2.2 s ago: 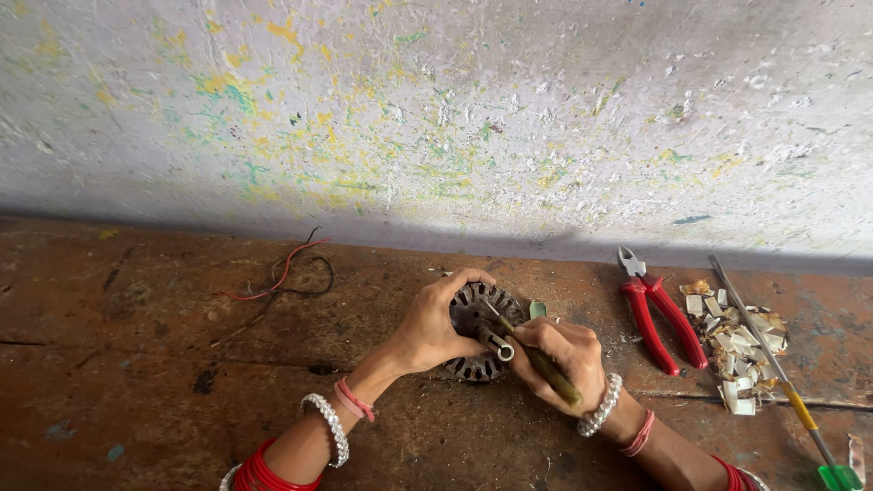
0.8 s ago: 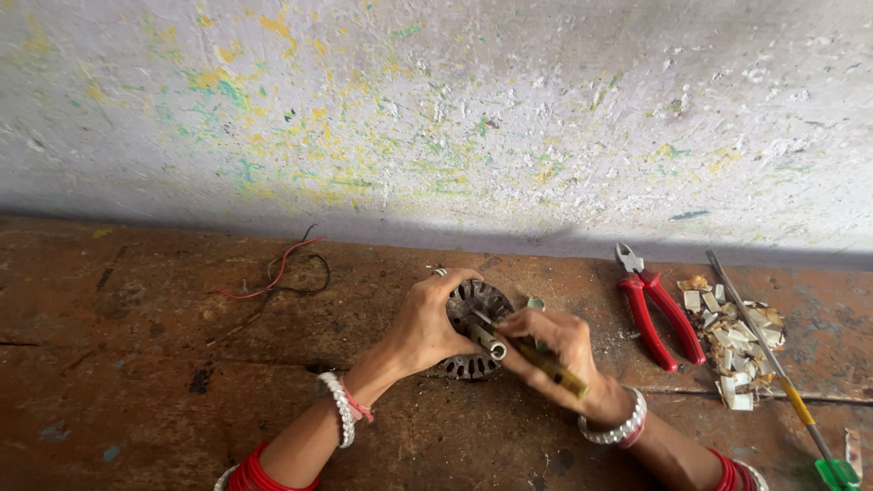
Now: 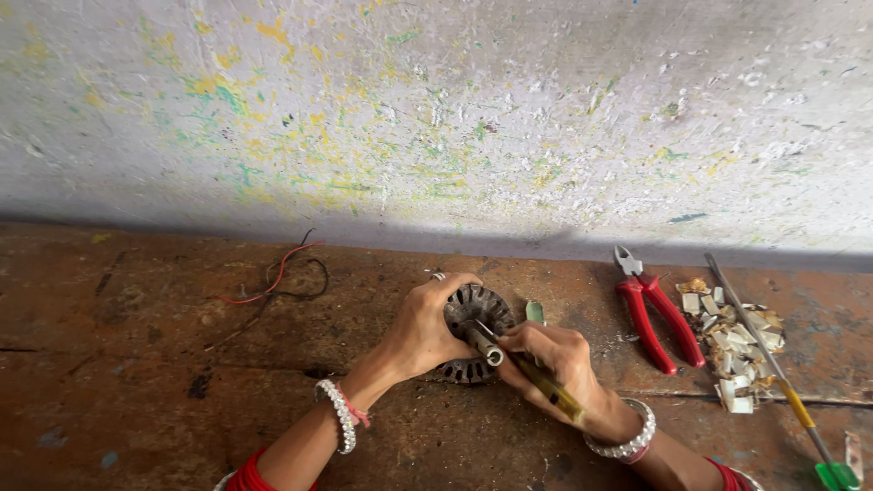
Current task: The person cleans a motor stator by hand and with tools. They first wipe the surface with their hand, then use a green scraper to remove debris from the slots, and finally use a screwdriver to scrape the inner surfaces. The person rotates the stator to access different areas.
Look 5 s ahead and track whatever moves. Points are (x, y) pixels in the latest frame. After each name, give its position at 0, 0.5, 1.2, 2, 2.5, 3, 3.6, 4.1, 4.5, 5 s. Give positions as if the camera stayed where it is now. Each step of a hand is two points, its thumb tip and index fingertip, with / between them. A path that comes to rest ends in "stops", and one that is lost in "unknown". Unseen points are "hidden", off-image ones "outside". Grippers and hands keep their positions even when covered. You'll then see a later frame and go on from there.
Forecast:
small yellow-handled screwdriver: (536, 375) (541, 377) (538, 365) (570, 349) (550, 359) (545, 354) (539, 363) (544, 360) (538, 373) (540, 378)
left hand: (486, 353)/(482, 288) (484, 353)/(480, 287) (484, 352)/(478, 285) (468, 359)/(450, 284) (483, 348)/(477, 289) (487, 349)/(478, 289) (484, 348)/(477, 290) (485, 348)/(474, 283) (483, 341)/(482, 293) (477, 340)/(485, 289)
right hand: (509, 343)/(512, 343) (513, 359)/(517, 353) (512, 340)/(515, 341) (538, 327)/(537, 322) (524, 367)/(518, 351) (517, 340)/(515, 342) (511, 337)/(515, 340) (517, 343)/(519, 347) (512, 346)/(515, 348) (507, 352)/(519, 345)

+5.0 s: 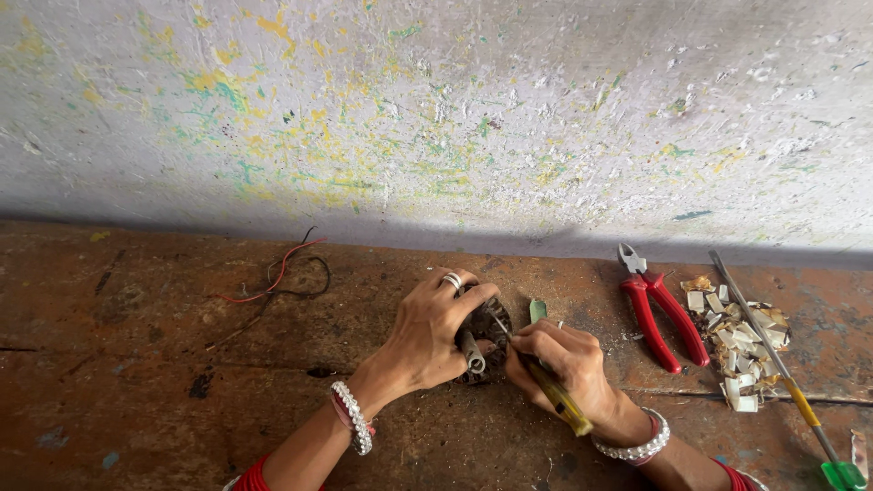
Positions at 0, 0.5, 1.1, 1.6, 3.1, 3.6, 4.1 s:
small yellow-handled screwdriver: (544, 381) (540, 373) (564, 359) (562, 362) (543, 372) (599, 276) (549, 297)
left hand: (480, 341)/(488, 290) (482, 340)/(486, 290) (475, 360)/(471, 281) (501, 345)/(487, 281) (493, 335)/(488, 280) (503, 350)/(490, 282) (486, 338)/(449, 286)
right hand: (511, 353)/(523, 347) (516, 342)/(518, 342) (528, 337)/(524, 330) (524, 333)/(526, 339) (503, 340)/(504, 340) (572, 292)/(585, 319) (551, 305)/(577, 306)

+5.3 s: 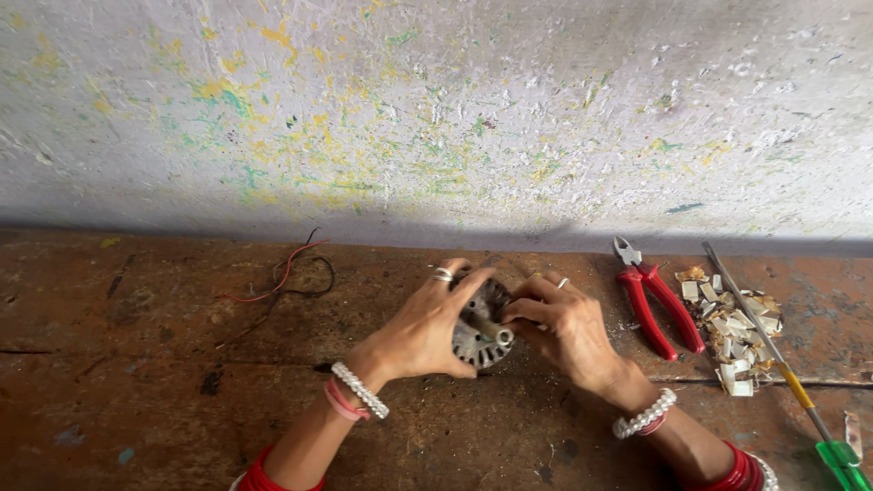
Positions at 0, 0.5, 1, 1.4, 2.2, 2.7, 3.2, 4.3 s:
flat green scraper strip: (513, 314) (516, 314) (519, 314) (522, 314) (533, 309) hidden hidden (529, 317)
left hand: (473, 384)/(488, 269) (483, 379)/(485, 268) (481, 379)/(487, 263) (480, 374)/(484, 262) (480, 377)/(488, 265) (480, 378)/(487, 267) (480, 378)/(487, 267) (484, 376)/(479, 249)
right hand: (511, 325)/(506, 314) (500, 329)/(500, 315) (513, 328)/(493, 309) (521, 326)/(499, 312) (530, 307)/(502, 312) (532, 321)/(500, 317) (518, 309)/(499, 296) (520, 328)/(516, 314)

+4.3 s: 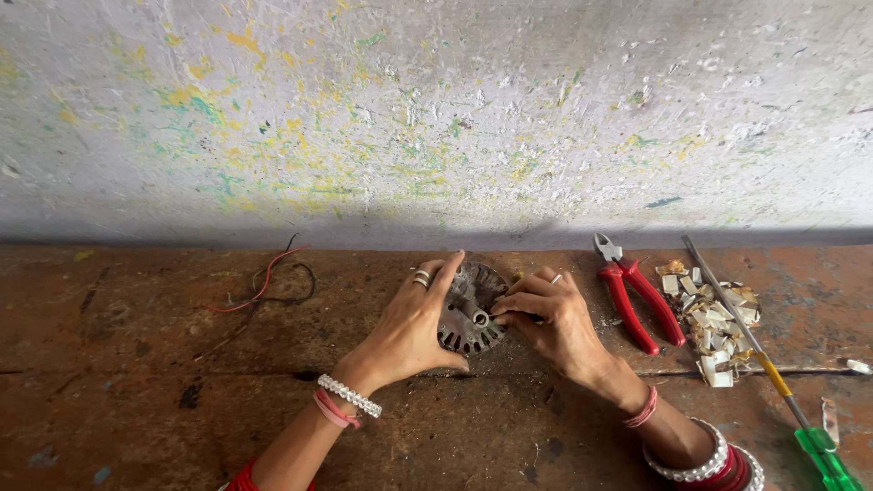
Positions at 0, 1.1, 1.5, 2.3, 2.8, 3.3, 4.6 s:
flat green scraper strip: (502, 315) hidden hidden (519, 332) (513, 346) hidden (524, 318)
left hand: (471, 375)/(461, 249) (477, 362)/(451, 252) (477, 363)/(459, 255) (477, 361)/(455, 252) (474, 358)/(453, 251) (475, 360)/(456, 252) (442, 347)/(464, 268)
right hand: (505, 326)/(501, 312) (484, 316)/(494, 300) (486, 328)/(482, 311) (509, 303)/(511, 305) (495, 315)/(497, 297) (496, 310)/(501, 306) (513, 296)/(523, 271)

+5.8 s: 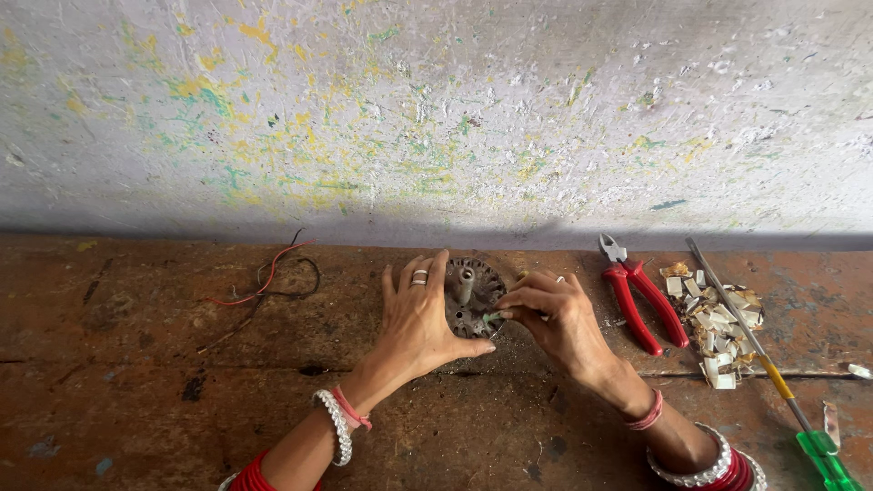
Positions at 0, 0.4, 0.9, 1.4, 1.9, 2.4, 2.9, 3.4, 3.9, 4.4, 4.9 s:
round slotted metal motor stator with shaft: (468, 300) (472, 302) (476, 300) (483, 302) (484, 310) (479, 309) (476, 307) (478, 308) (475, 303) (471, 305) (466, 301)
flat green scraper strip: (494, 318) (490, 322) hidden hidden hidden (534, 329) (532, 325) (531, 322) (492, 283) hidden hidden
left hand: (491, 359)/(441, 252) (485, 362)/(439, 253) (483, 359)/(454, 252) (479, 362)/(461, 255) (485, 371)/(461, 259) (482, 369)/(461, 258) (473, 367)/(461, 257) (480, 367)/(463, 255) (484, 366)/(458, 253) (484, 360)/(457, 252) (475, 355)/(453, 252)
right hand: (510, 314)/(505, 304) (508, 322)/(507, 311) (485, 326)/(487, 311) (496, 304)/(502, 290) (494, 314)/(506, 305) (519, 302)/(517, 290) (509, 297)/(509, 296) (517, 287)/(524, 276) (487, 375)/(490, 286) (476, 384)/(488, 278) (463, 382)/(484, 286)

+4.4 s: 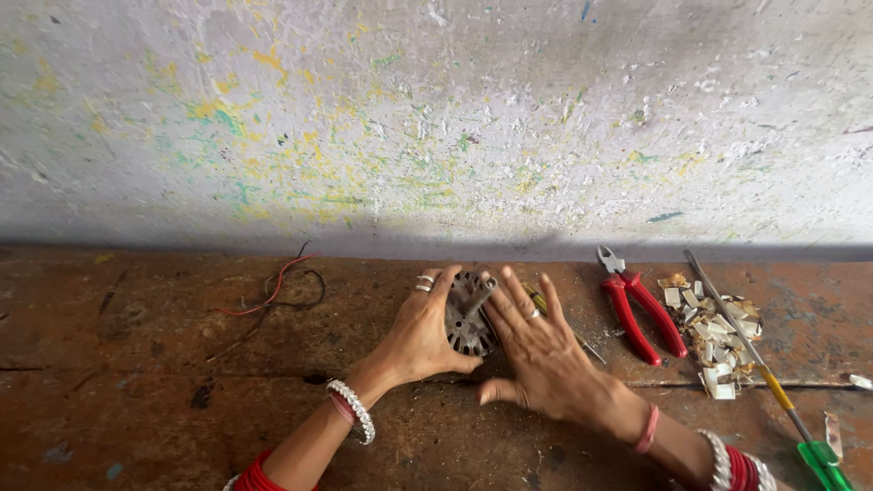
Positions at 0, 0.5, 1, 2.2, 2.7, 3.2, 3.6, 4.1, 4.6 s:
flat green scraper strip: hidden hidden hidden (491, 294) (487, 295) (493, 294) (476, 326) (487, 313) (498, 292)
left hand: (481, 368)/(454, 262) (473, 363)/(451, 262) (480, 372)/(453, 265) (460, 365)/(447, 262) (480, 360)/(449, 264) (477, 367)/(452, 272) stops
right hand: (472, 391)/(484, 287) (459, 389)/(480, 295) (458, 370)/(480, 286) (501, 322)/(488, 297) (504, 334)/(488, 298) (516, 339)/(487, 300) (511, 344)/(477, 304) (510, 332)/(486, 296) (507, 330)/(494, 299)

